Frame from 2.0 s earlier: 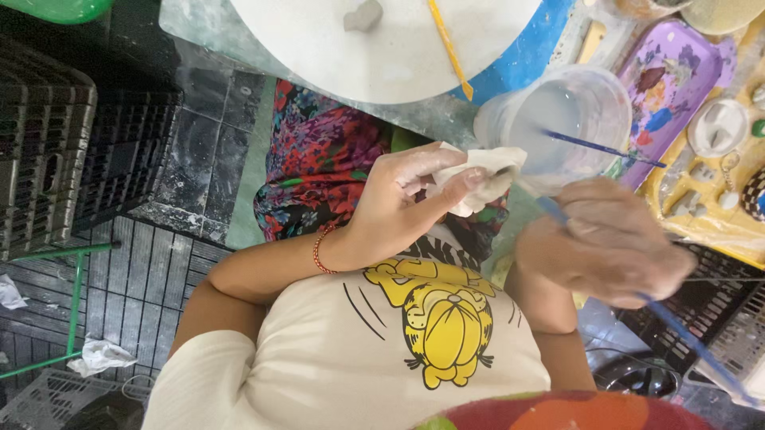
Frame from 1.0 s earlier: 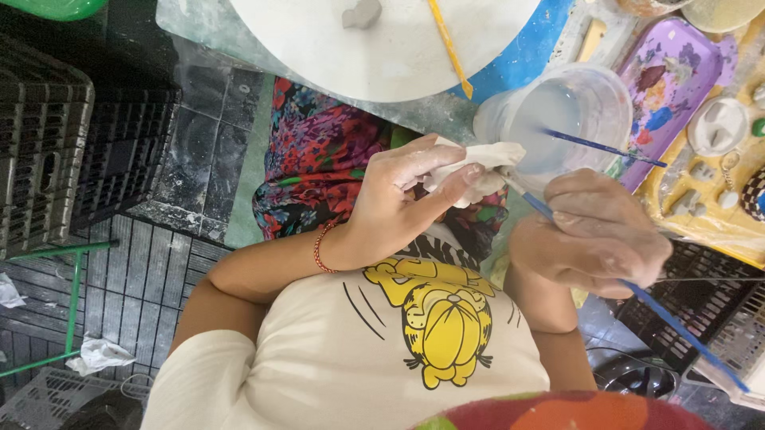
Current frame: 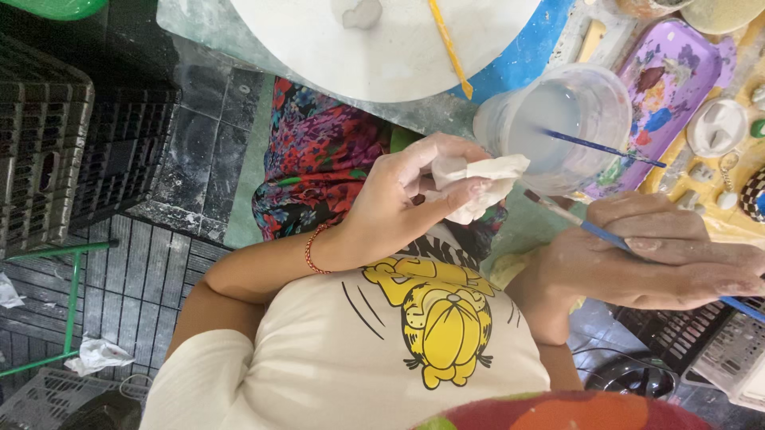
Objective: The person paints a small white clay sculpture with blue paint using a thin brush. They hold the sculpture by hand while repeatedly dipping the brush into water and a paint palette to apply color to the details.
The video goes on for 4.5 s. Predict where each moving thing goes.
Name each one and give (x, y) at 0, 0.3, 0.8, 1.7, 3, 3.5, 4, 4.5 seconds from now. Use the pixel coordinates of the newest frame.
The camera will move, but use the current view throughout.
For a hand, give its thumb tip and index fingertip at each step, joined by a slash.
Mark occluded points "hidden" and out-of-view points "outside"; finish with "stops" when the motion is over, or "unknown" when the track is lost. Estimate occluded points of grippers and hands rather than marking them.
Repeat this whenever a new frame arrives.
white wet wipe: (480, 182) (481, 185) (485, 180) (472, 168) (461, 196) (488, 178) (479, 221) (458, 206)
blue flat paintbrush with silver ferrule: (646, 256) (604, 285) (610, 258) (642, 234) (589, 235) (602, 211) (640, 276) (654, 229)
left hand: (474, 190)/(486, 158) (469, 200)/(498, 169) (476, 193)/(479, 171) (454, 185)/(472, 122) (446, 205)/(438, 123) (425, 166)/(419, 154) (410, 194)/(395, 171) (367, 140)/(366, 102)
right hand: (677, 217)/outside (601, 277)/(561, 234) (623, 254)/(578, 210) (661, 258)/(628, 201) (512, 194)/(563, 229) (553, 200)/(581, 225) (560, 225)/(573, 253) (556, 212)/(616, 257)

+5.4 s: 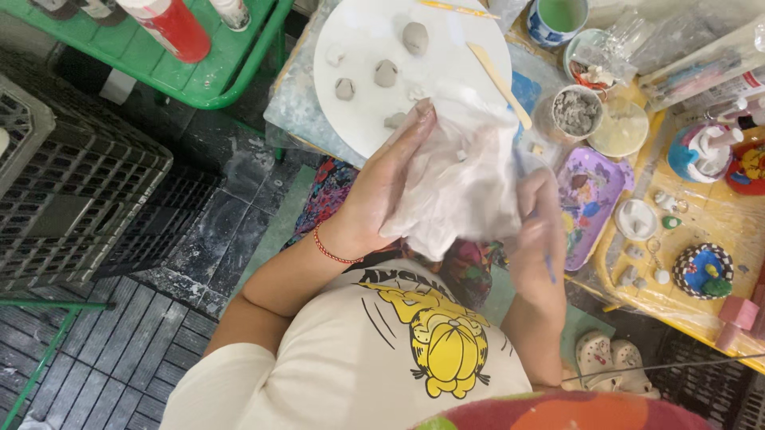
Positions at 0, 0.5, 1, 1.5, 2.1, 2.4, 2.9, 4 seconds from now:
white wet wipe: (460, 173) (507, 129) (497, 133) (509, 146) (502, 152) (493, 153) (490, 182) (480, 172)
blue flat paintbrush with silver ferrule: (537, 213) (637, 193) (648, 197) (666, 196) (670, 214) (655, 209) (619, 214) (527, 221)
left hand: (424, 119)/(450, 96) (423, 154)/(409, 40) (417, 155)/(409, 64) (416, 176)/(416, 71) (418, 153)/(383, 46) (408, 148)/(390, 66) (427, 170)/(459, 132) (448, 171)/(467, 162)
right hand: (516, 214)/(527, 216) (556, 186)/(621, 198) (595, 172)/(636, 198) (614, 175)/(644, 203) (610, 185)/(643, 217) (587, 193)/(623, 223) (551, 203)/(587, 231) (436, 222)/(490, 240)

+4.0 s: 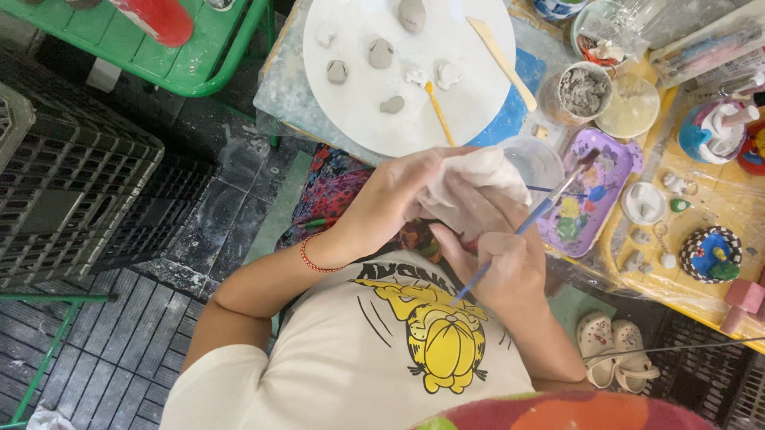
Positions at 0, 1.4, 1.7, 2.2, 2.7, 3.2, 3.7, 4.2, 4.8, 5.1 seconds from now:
white wet wipe: (478, 174) (477, 200) (493, 205) (499, 222) (501, 214) (485, 199) (494, 207) (467, 194) (476, 203) (489, 213)
blue flat paintbrush with silver ferrule: (526, 225) (597, 230) (609, 212) (614, 201) (599, 194) (562, 242) (612, 247) (581, 238) (623, 264) (559, 276)
left hand: (445, 173)/(464, 164) (461, 199)/(489, 154) (468, 211)/(492, 174) (473, 258)/(495, 174) (476, 249)/(487, 211) (466, 204)/(482, 184) (470, 217)/(489, 187) (459, 205)/(460, 177) (467, 220)/(457, 169) (480, 231)/(460, 164)
right hand: (433, 226)/(488, 244) (513, 209)/(569, 220) (536, 203)/(587, 226) (544, 194)/(599, 214) (536, 210)/(583, 223) (473, 225)/(506, 247) (599, 228)/(609, 241) (559, 222)/(559, 222) (636, 261)/(619, 252) (556, 273)/(567, 263)

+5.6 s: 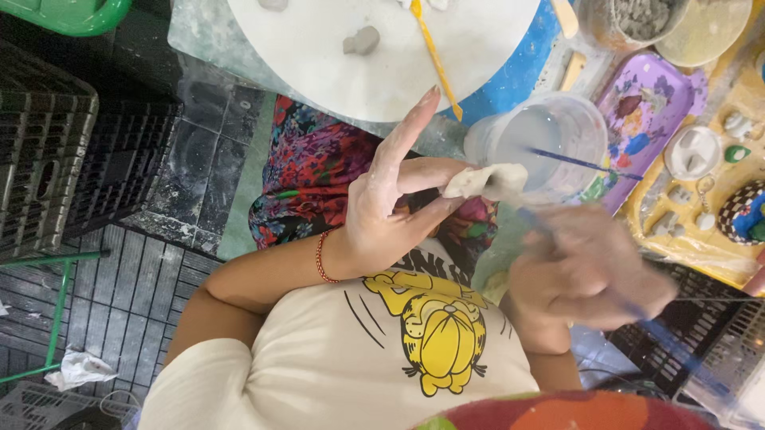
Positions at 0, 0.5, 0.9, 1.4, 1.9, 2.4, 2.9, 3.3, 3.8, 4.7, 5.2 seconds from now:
white wet wipe: (486, 183) (475, 199) (465, 182) (454, 174) (464, 186) (464, 195) (461, 188) (464, 195) (460, 196) (460, 195) (462, 206)
blue flat paintbrush with silver ferrule: (616, 296) (594, 288) (629, 270) (625, 298) (559, 278) (569, 292) (576, 287) (564, 284) (594, 293) (651, 258) (644, 257)
left hand: (459, 192)/(434, 102) (453, 209)/(414, 100) (445, 203)/(457, 207) (458, 209)/(468, 170) (463, 216)/(472, 154) (461, 219)/(475, 159) (455, 215)/(466, 156) (461, 216)/(470, 156) (458, 217)/(468, 161) (463, 216)/(465, 161) (464, 222)/(472, 171)
right hand: (589, 257)/(595, 228) (578, 249)/(563, 223) (669, 283)/(764, 292) (643, 331)/(618, 263) (562, 278)/(579, 252) (566, 296)/(581, 250) (592, 315)/(601, 269) (561, 298)/(576, 253) (593, 293)/(580, 241) (648, 221)/(717, 297) (657, 238)/(713, 283)

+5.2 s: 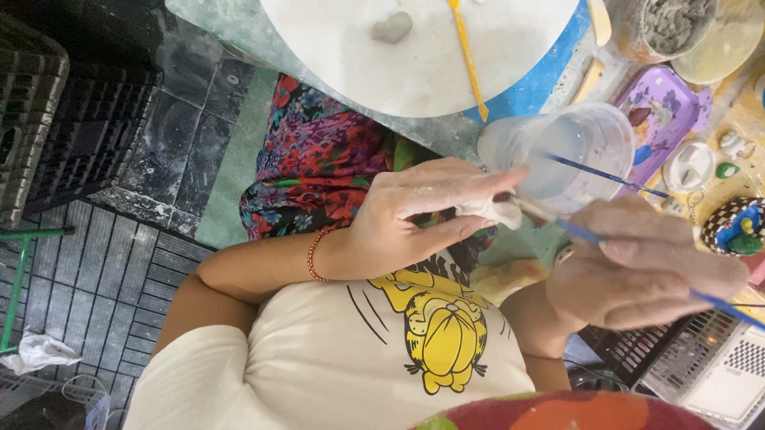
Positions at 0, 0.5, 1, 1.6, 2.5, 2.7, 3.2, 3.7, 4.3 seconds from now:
white wet wipe: (493, 211) (494, 211) (480, 217) (481, 212) (484, 212) (485, 212) (486, 211) (483, 209) (469, 203)
blue flat paintbrush with silver ferrule: (646, 265) (650, 234) (642, 231) (639, 241) (637, 248) (636, 253) (634, 270) (627, 279) (639, 262)
left hand: (489, 227)/(512, 177) (499, 242)/(521, 181) (501, 235)/(510, 213) (508, 236)/(521, 202) (507, 232)/(518, 206) (508, 230)/(517, 208) (506, 231)/(515, 208) (509, 227)/(516, 207) (482, 209)/(491, 209)
right hand: (657, 247)/(713, 295) (598, 205)/(736, 233) (586, 203)/(719, 226) (589, 212)/(721, 244) (584, 211)/(724, 261) (585, 210)/(720, 269) (581, 228)/(685, 290) (576, 238)/(672, 296) (599, 228)/(705, 291)

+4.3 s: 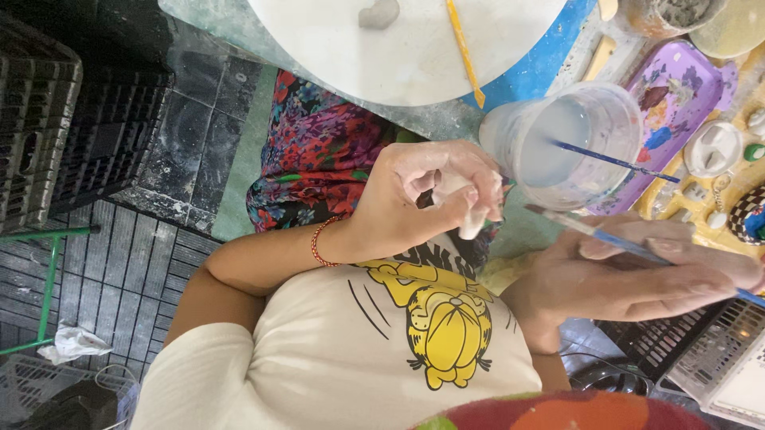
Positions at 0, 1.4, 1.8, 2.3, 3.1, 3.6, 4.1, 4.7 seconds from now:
white wet wipe: (460, 197) (483, 183) (481, 190) (484, 191) (481, 189) (480, 182) stops
blue flat paintbrush with silver ferrule: (651, 256) (637, 295) (603, 298) (611, 311) (597, 301) (652, 303) (655, 234) (661, 265)
left hand: (474, 203)/(482, 203) (492, 206)/(497, 111) (485, 205)/(501, 172) (487, 214)/(513, 165) (489, 215)/(499, 134) (486, 208)/(497, 135) (472, 187)/(490, 162) (481, 202)/(487, 130)
right hand: (609, 221)/(724, 285) (671, 309)/(658, 266) (612, 326)/(615, 277) (619, 312)/(607, 269) (600, 297)/(593, 266) (688, 332)/(675, 279) (674, 203)/(650, 186) (705, 301)/(674, 243)

